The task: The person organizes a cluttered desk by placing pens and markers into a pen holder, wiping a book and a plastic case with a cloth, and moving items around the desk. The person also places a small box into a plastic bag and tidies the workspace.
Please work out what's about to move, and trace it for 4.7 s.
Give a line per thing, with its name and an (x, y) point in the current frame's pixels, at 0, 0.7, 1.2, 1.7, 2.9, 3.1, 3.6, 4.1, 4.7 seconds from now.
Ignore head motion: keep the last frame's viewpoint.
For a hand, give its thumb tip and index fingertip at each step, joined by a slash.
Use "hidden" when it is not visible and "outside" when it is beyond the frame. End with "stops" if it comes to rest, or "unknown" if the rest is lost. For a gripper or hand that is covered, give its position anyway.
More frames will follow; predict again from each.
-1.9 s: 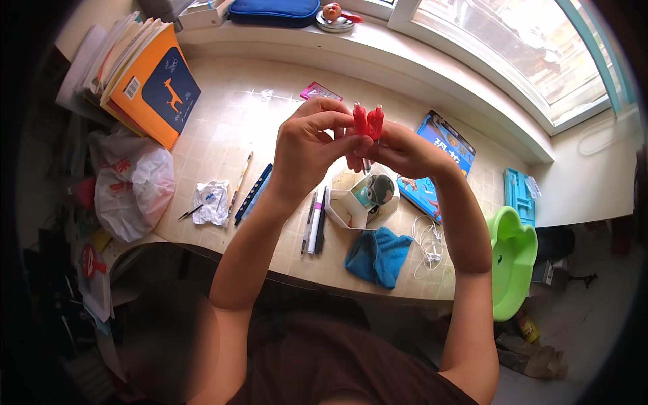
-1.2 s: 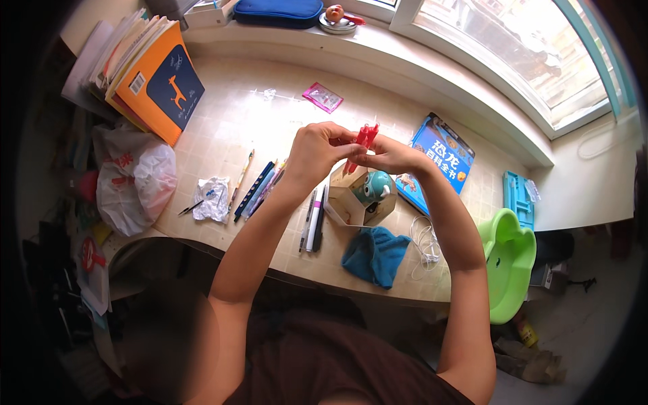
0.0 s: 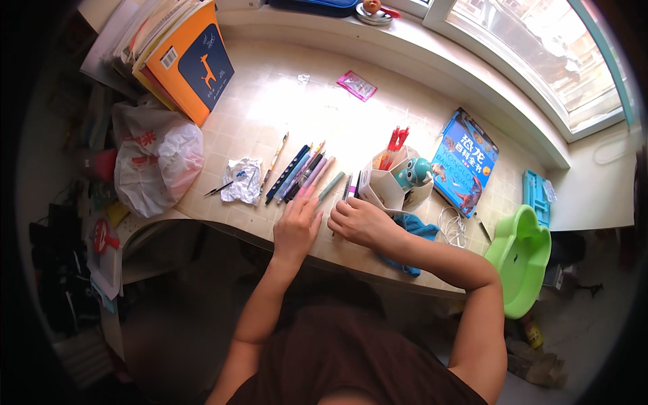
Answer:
pastel highlighters: (322, 182) (319, 183) (322, 179) (315, 185) (298, 210) (296, 215) (294, 224) (297, 230) (297, 232)
white marker with purple band: (351, 190) (352, 192) (350, 192) (336, 204) (309, 223) (308, 228) (306, 229) (311, 233) (298, 244)
left hand: (317, 213)/(316, 199) (315, 213)/(307, 193) (316, 206)/(313, 188) (307, 213)/(305, 208) (297, 225)/(293, 213) (296, 230)/(291, 218) (296, 233)/(290, 217) (298, 238)/(294, 221) (284, 239)/(271, 225)
right hand: (343, 225)/(340, 220) (346, 223)/(349, 221) (342, 225)/(342, 221) (336, 232)/(326, 223) (313, 208)/(304, 200) (310, 212)/(300, 203) (305, 211)/(300, 205) (309, 217)/(306, 212) (310, 221)/(310, 217)

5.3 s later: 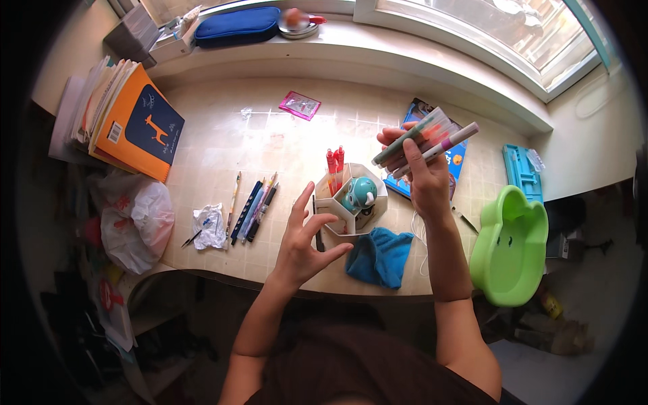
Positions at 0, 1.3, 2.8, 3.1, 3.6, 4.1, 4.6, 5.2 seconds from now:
pastel highlighters: (415, 140) (436, 186) (333, 227) (346, 231) stops
white marker with purple band: (437, 149) (457, 200) (321, 249) (362, 266) (417, 236) (444, 239) (419, 236) (351, 217)
left hand: (345, 246)/(335, 217) (345, 241)/(335, 231) (333, 240)/(337, 214) (323, 236)/(323, 211) (314, 224)/(314, 217) (353, 224)/(340, 221) (311, 228)/(307, 230) (225, 252)/(215, 236)
right hand: (409, 141)/(400, 126) (432, 189)/(427, 171) (338, 230)/(335, 213) (338, 246)/(355, 233) (402, 257)/(401, 229) (437, 255)/(426, 235) (409, 243)/(418, 218) (355, 225)/(362, 212)

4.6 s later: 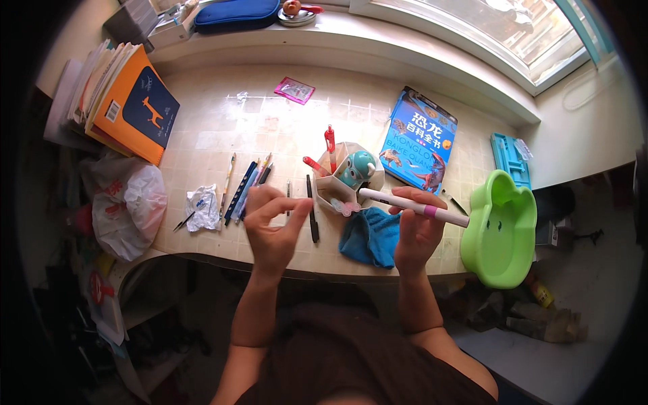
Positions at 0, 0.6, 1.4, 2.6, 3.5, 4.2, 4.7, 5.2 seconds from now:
white marker with purple band: (415, 207) (348, 192) (351, 200) stops
clear gel pen: (289, 195) (289, 195) (292, 208) (287, 189) (329, 150) (352, 142) stops
slim black pen: (312, 209) (312, 209) (310, 205) (386, 175) (339, 148) (348, 137) stops
black retractable pen: (263, 179) (263, 179) (263, 179) (263, 179) (263, 179) (263, 179) (256, 197) (265, 202)
left hand: (308, 202)/(304, 204) (219, 232)/(210, 215) (295, 237)/(282, 219) (266, 205)/(241, 183) (337, 148)/(332, 133) (230, 203)/(227, 193) (244, 214)/(240, 208) (250, 218)/(239, 210)
right hand: (406, 213)/(414, 189) (351, 200)/(359, 186) (315, 237)/(321, 216) (407, 188)/(425, 176) (346, 135)/(348, 123) (265, 198)/(258, 191) (267, 200)/(259, 196) (271, 208)/(263, 206)

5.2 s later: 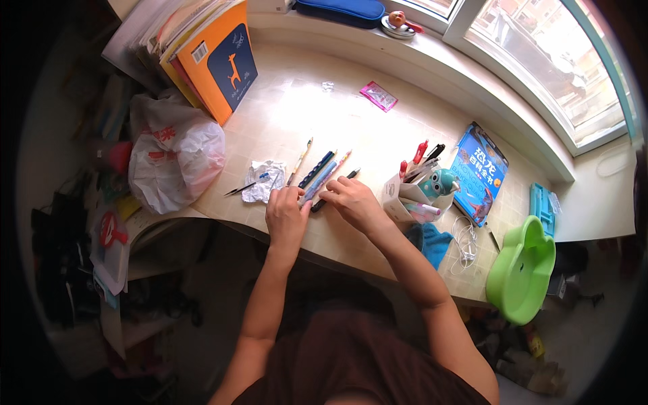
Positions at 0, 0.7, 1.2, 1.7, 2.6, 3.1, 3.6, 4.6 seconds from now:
light blue pen: (318, 182) (376, 191) (419, 193) hidden hidden hidden hidden hidden
black retractable pen: (333, 192) (478, 219) (487, 210) (488, 213) (446, 155) (443, 152) (434, 159) (429, 155)
left hand: (310, 204)/(301, 194) (329, 199)/(321, 184) (393, 199)/(389, 187) (421, 221)/(425, 200) (406, 164)/(402, 151) (414, 159)/(411, 150) (411, 157)/(409, 153) (414, 163)/(418, 145)
right hand: (335, 200)/(327, 196) (486, 230)/(519, 226) (499, 220)/(526, 216) (501, 223)/(525, 217) (455, 150)/(462, 140) (451, 148)/(453, 139) (436, 161)/(436, 152) (428, 162)/(432, 141)

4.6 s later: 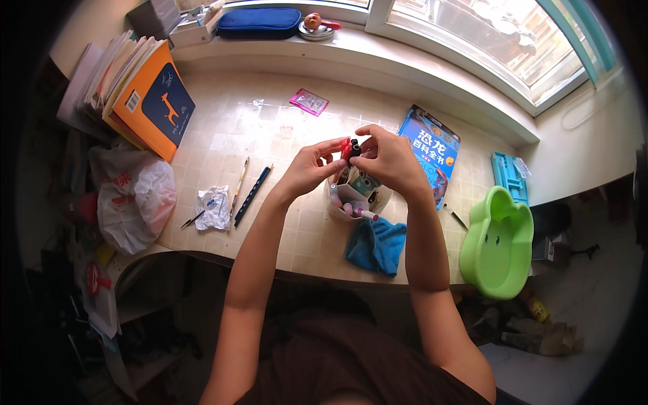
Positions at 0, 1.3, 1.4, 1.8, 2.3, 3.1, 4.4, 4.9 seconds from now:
white pen holder with teal figure: (358, 192) (358, 192) (358, 192) (358, 192) (358, 192) (358, 192) (351, 188) (343, 208)
black retractable pen: (354, 151) (358, 164) stops
bunch of blue, green and pink pencils: (252, 194) (260, 188) (260, 187) (263, 195) (268, 188) (280, 195) (448, 191) (437, 189)
patterned pencil with eraser cap: (240, 185) (250, 181) (257, 185) (258, 195) hidden hidden (468, 196) (468, 193)
left hand: (345, 161)/(348, 142) (250, 195)/(244, 181) (253, 197)/(248, 184) (262, 215)/(251, 194) (259, 218)/(252, 216) (255, 231)/(251, 232) (308, 207)/(314, 200) (287, 204)/(290, 187)
right hand: (356, 158)/(358, 136) (280, 203)/(276, 202) (278, 206)/(274, 205) (271, 207)/(267, 203) (260, 213)/(258, 209) (260, 223)/(266, 224) (448, 196)/(446, 187) (441, 204)/(439, 192)

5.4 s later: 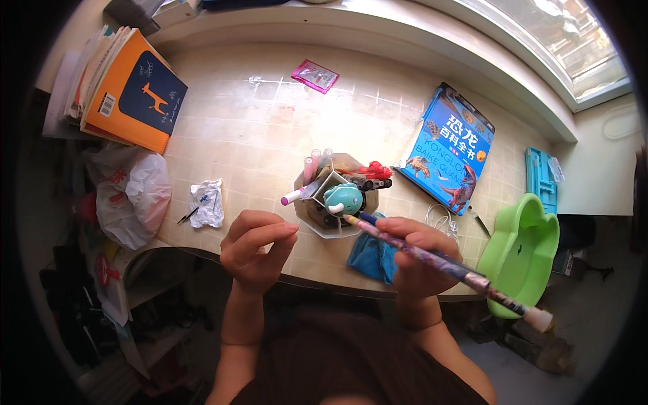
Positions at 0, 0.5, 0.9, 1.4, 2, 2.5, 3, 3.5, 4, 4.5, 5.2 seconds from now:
bunch of blue, green and pink pencils: (420, 253) (431, 219) (398, 201) (405, 204) (399, 196) (394, 195) (389, 196) (387, 191) (388, 204) (361, 170) (432, 206)
patterned pencil with eraser cap: (471, 279) (489, 240) (430, 219) (437, 213) (429, 198) (418, 199) (414, 200) (402, 195) (410, 205) (429, 220) (493, 235)
left hand: (291, 230)/(287, 225) (344, 231)/(346, 214) (385, 214)/(406, 189) (390, 218)/(402, 197) (385, 205)/(392, 189) (382, 206)/(388, 193) (381, 211)/(390, 200) (380, 207)/(393, 197) (383, 213)/(394, 200) (305, 146)/(319, 128) (325, 198)/(314, 151)
right hand: (396, 259)/(415, 234) (402, 226)/(416, 207) (375, 209)/(382, 195) (375, 211)/(384, 198) (374, 203)/(382, 189) (371, 204)/(379, 190) (367, 209)/(376, 196) (358, 214)/(368, 198) (366, 220)/(375, 198) (392, 229)/(396, 191) (467, 216)/(465, 198)

